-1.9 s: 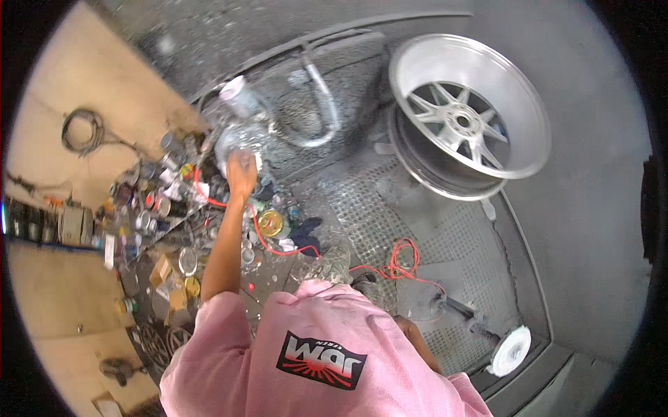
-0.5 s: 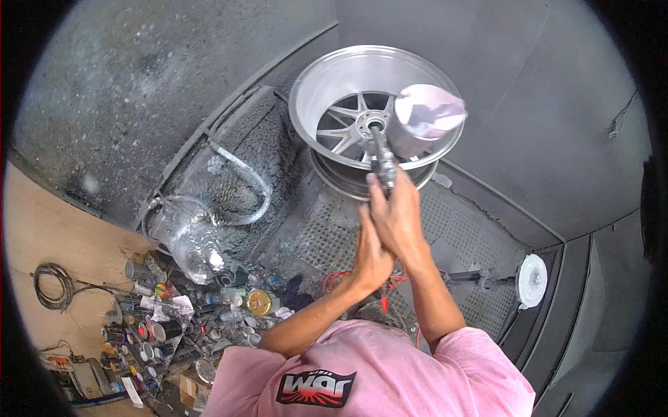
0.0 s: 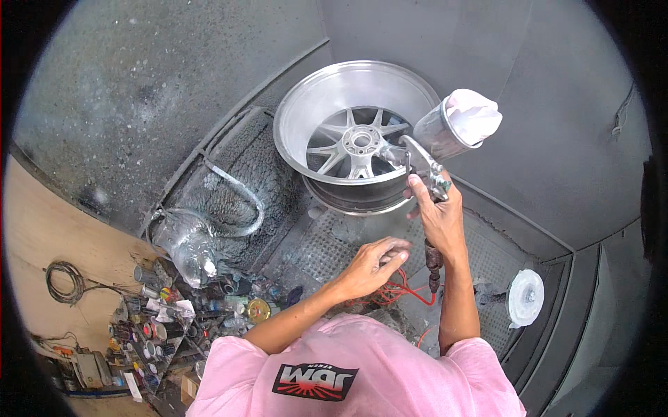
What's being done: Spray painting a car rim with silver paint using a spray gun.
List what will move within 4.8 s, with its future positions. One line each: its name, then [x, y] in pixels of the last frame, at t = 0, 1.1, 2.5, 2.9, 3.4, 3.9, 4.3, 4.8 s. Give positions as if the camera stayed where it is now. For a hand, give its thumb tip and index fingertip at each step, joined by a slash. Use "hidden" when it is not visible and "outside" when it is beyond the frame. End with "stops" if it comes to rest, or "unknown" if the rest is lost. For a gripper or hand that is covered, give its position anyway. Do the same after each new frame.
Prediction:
metal spray gun with paint cup: [430, 151] [396, 130] [417, 154] [422, 176] [390, 156] [402, 149] [391, 160] [393, 168]
silver car rim: [361, 139] [369, 148] [372, 143] hidden hidden hidden [383, 148] [381, 148]
red air hose: [400, 289] [373, 257] [377, 250] [378, 256] [361, 239] [350, 219] [362, 220] [378, 239]
gray rotating wheel stand: [316, 212] [340, 176] [373, 172] hidden hidden hidden [335, 227] [334, 162]
left hand: [405, 256]/[408, 246] [342, 206]/[333, 202] [404, 219]/[398, 215] unknown
right hand: [413, 178]/[414, 167] [406, 169]/[415, 169] [413, 191]/[415, 187] [410, 208]/[413, 207] [366, 172]/[373, 169] [376, 162]/[385, 162] [368, 168]/[379, 161] [371, 182]/[380, 176]

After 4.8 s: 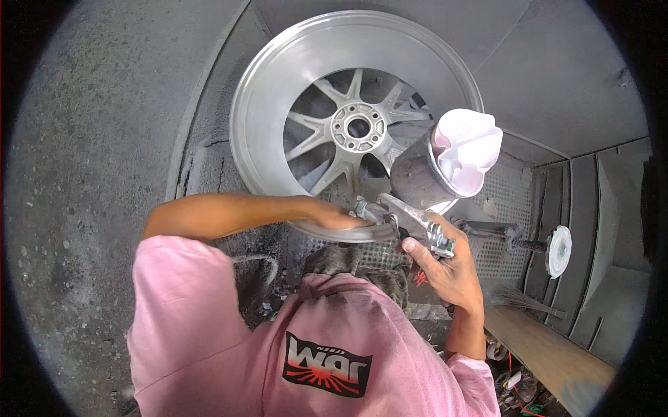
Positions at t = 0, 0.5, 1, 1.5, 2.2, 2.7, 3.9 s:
metal spray gun with paint cup: [417, 198] [428, 189] [450, 206] [438, 188] [446, 140] [489, 134] [464, 97]
silver car rim: [358, 127] [352, 136] [353, 139] [351, 114] [351, 114] [372, 113] [392, 102]
red air hose: [420, 276] [401, 267] [380, 259] [383, 257] [412, 248] [451, 244] [465, 244]
gray rotating wheel stand: [311, 172] [361, 86] [376, 185] [394, 157] [312, 79] [374, 160] [417, 207]
left hand: [359, 223]/[359, 217] [256, 93]/[258, 67] [427, 74]/[433, 67] [384, 246]/[391, 213] [352, 241]/[347, 215] [348, 226]/[337, 226] [290, 183]/[278, 177]
right hand: [405, 244]/[408, 219] [408, 233]/[415, 209] [416, 234]/[425, 223] [418, 229]/[422, 219] [435, 170]/[441, 165] [482, 163]/[483, 154] [452, 121]/[456, 116]

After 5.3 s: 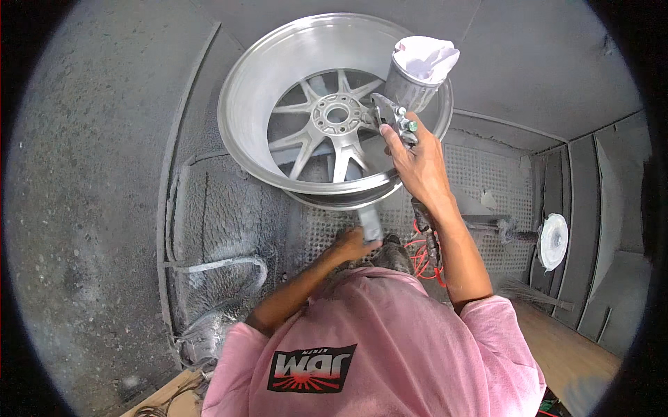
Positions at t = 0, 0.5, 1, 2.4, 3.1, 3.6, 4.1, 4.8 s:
metal spray gun with paint cup: [400, 104] [381, 114] [378, 137] [479, 147] [464, 160] [477, 142] [449, 175] [457, 125]
silver car rim: [337, 114] [326, 127] [321, 138] [349, 131] [345, 137] [342, 143] [336, 145] [332, 141]
red air hose: [421, 255] [406, 260] [397, 268] [423, 255] [422, 251] [421, 255] [414, 256] [407, 255]
gray rotating wheel stand: [368, 219] [334, 191] [303, 197] [351, 194] [327, 201] [382, 183] [359, 199] [318, 200]
left hand: [382, 247]/[370, 236] [349, 282]/[342, 284] [285, 247]/[277, 247] [372, 248]/[372, 244] [333, 245]/[340, 231] [327, 241]/[325, 230] [371, 257]/[369, 248] [313, 251]/[311, 255]
right hand: [387, 130]/[396, 124] [370, 143]/[381, 132] [363, 169]/[377, 157] [471, 179]/[472, 172] [456, 194]/[455, 188] [470, 178]/[473, 172] [446, 208]/[449, 202] [448, 159]/[456, 147]

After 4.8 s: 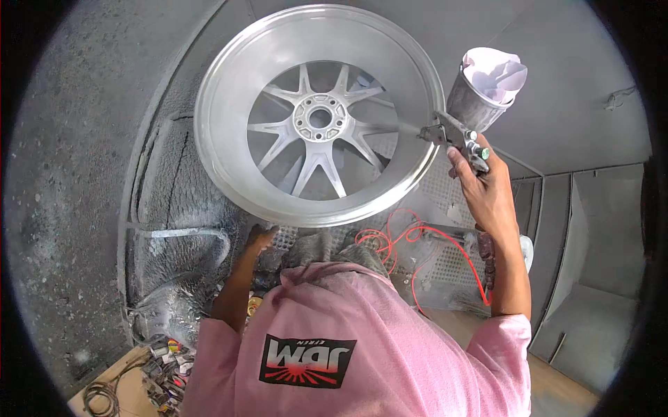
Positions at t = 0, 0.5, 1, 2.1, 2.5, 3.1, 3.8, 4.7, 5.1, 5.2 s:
metal spray gun with paint cup: [461, 125] [438, 119] [449, 94] [458, 87] [459, 99] [450, 101] [444, 107] [398, 125] [374, 137] [375, 135]
silver car rim: [320, 118] [316, 112] [316, 108] [329, 99] [333, 98] [332, 104] [329, 113] stops
red air hose: [391, 242] [384, 240] [385, 239] [384, 237] [386, 233] [389, 222] [391, 213] [373, 220] stops
gray rotating wheel stand: [293, 175] [329, 161] [329, 211] [384, 198] [333, 209] [256, 187] [314, 176] [297, 207] [310, 212] [316, 212]
left hand: [276, 229]/[273, 232] [343, 232]/[341, 237] [334, 223]/[329, 223] [240, 178]/[242, 178] [302, 205]/[305, 209] [233, 194]/[252, 200] [312, 210]/[323, 226] [291, 214]/[295, 219] [310, 218]/[312, 225] [316, 219]/[319, 226]
right hand: [447, 155]/[454, 146] [434, 153]/[435, 147] [444, 123]/[445, 119] [449, 112]/[451, 114] [452, 124]/[454, 128] [449, 130]/[448, 131] [443, 134]/[443, 142] [394, 159]/[398, 157] [376, 171]/[378, 169] [376, 171]/[379, 168]

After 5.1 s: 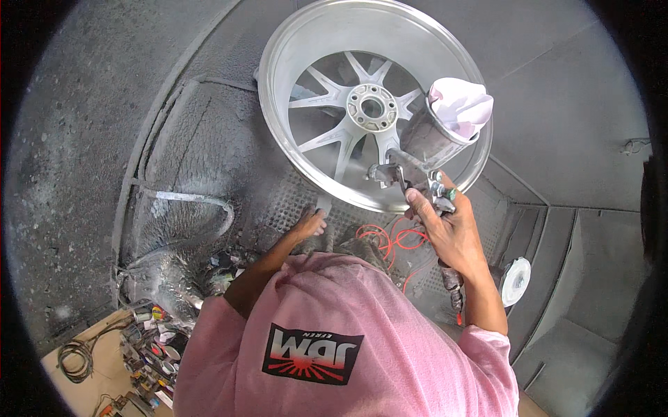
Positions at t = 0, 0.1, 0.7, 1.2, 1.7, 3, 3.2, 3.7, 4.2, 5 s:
metal spray gun with paint cup: [420, 156] [421, 155] [420, 135] [423, 112] [426, 102] [400, 111] [399, 107] [386, 137] [390, 171] [393, 179]
silver car rim: [372, 107] [373, 107] [381, 106] [377, 100] [378, 97] [363, 91] [360, 93] [358, 100] [367, 109] [372, 112]
red air hose: [394, 240] [394, 239] [394, 233] [386, 232] [378, 236] [360, 233] [356, 231] [355, 232] [361, 238] [355, 245]
gray rotating wheel stand: [325, 202] [330, 204] [262, 119] [271, 147] [296, 174] [291, 181] [315, 198] [314, 168] [328, 159] [364, 175]
left hand: [323, 209]/[322, 216] [329, 211]/[329, 219] [281, 170]/[267, 163] [264, 156]/[251, 143] [288, 191]/[273, 177] [281, 193]/[271, 177] [307, 218]/[298, 203] [297, 211]/[289, 200] [292, 200]/[271, 186] [351, 238]/[345, 217]
right hand: [413, 193]/[415, 189] [414, 193]/[416, 189] [406, 168]/[412, 164] [409, 146]/[414, 149] [405, 136]/[412, 137] [389, 148]/[398, 151] [387, 145]/[397, 144] [372, 178]/[388, 162] [380, 206]/[398, 186] [384, 217]/[397, 206]

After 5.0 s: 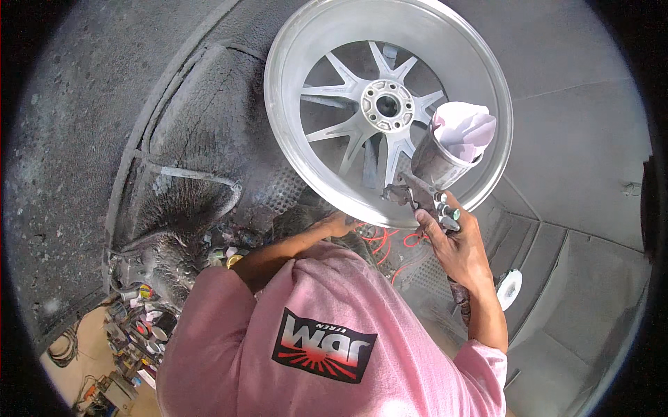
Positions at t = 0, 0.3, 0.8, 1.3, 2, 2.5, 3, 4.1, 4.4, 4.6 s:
metal spray gun with paint cup: [430, 179] [428, 165] [425, 170] [445, 165] [493, 230] [462, 299] [463, 303] [536, 284] [497, 218] [479, 215]
red air hose: [386, 240] [389, 239] [383, 239] [378, 235] [403, 251] [426, 263] [432, 266] [422, 260] [420, 245] [414, 243]
gray rotating wheel stand: [371, 167] [375, 165] [384, 161] [398, 157] [392, 167] [412, 214] [412, 214] [412, 214] [395, 168] [400, 168]
left hand: [353, 228]/[348, 207] [337, 228]/[326, 216] [321, 210]/[311, 203] [320, 214]/[311, 207] [343, 231]/[335, 226] [459, 306]/[455, 274] [462, 320]/[450, 285] [321, 232]/[305, 233] [287, 188]/[282, 193] [278, 178]/[274, 186]
right hand: [420, 215]/[428, 205] [418, 201]/[425, 193] [413, 202]/[420, 195] [428, 197]/[432, 197] [469, 257]/[468, 241] [447, 311]/[449, 302] [444, 311]/[448, 303] [519, 301]/[519, 292] [491, 247]/[493, 235] [469, 242]/[472, 230]

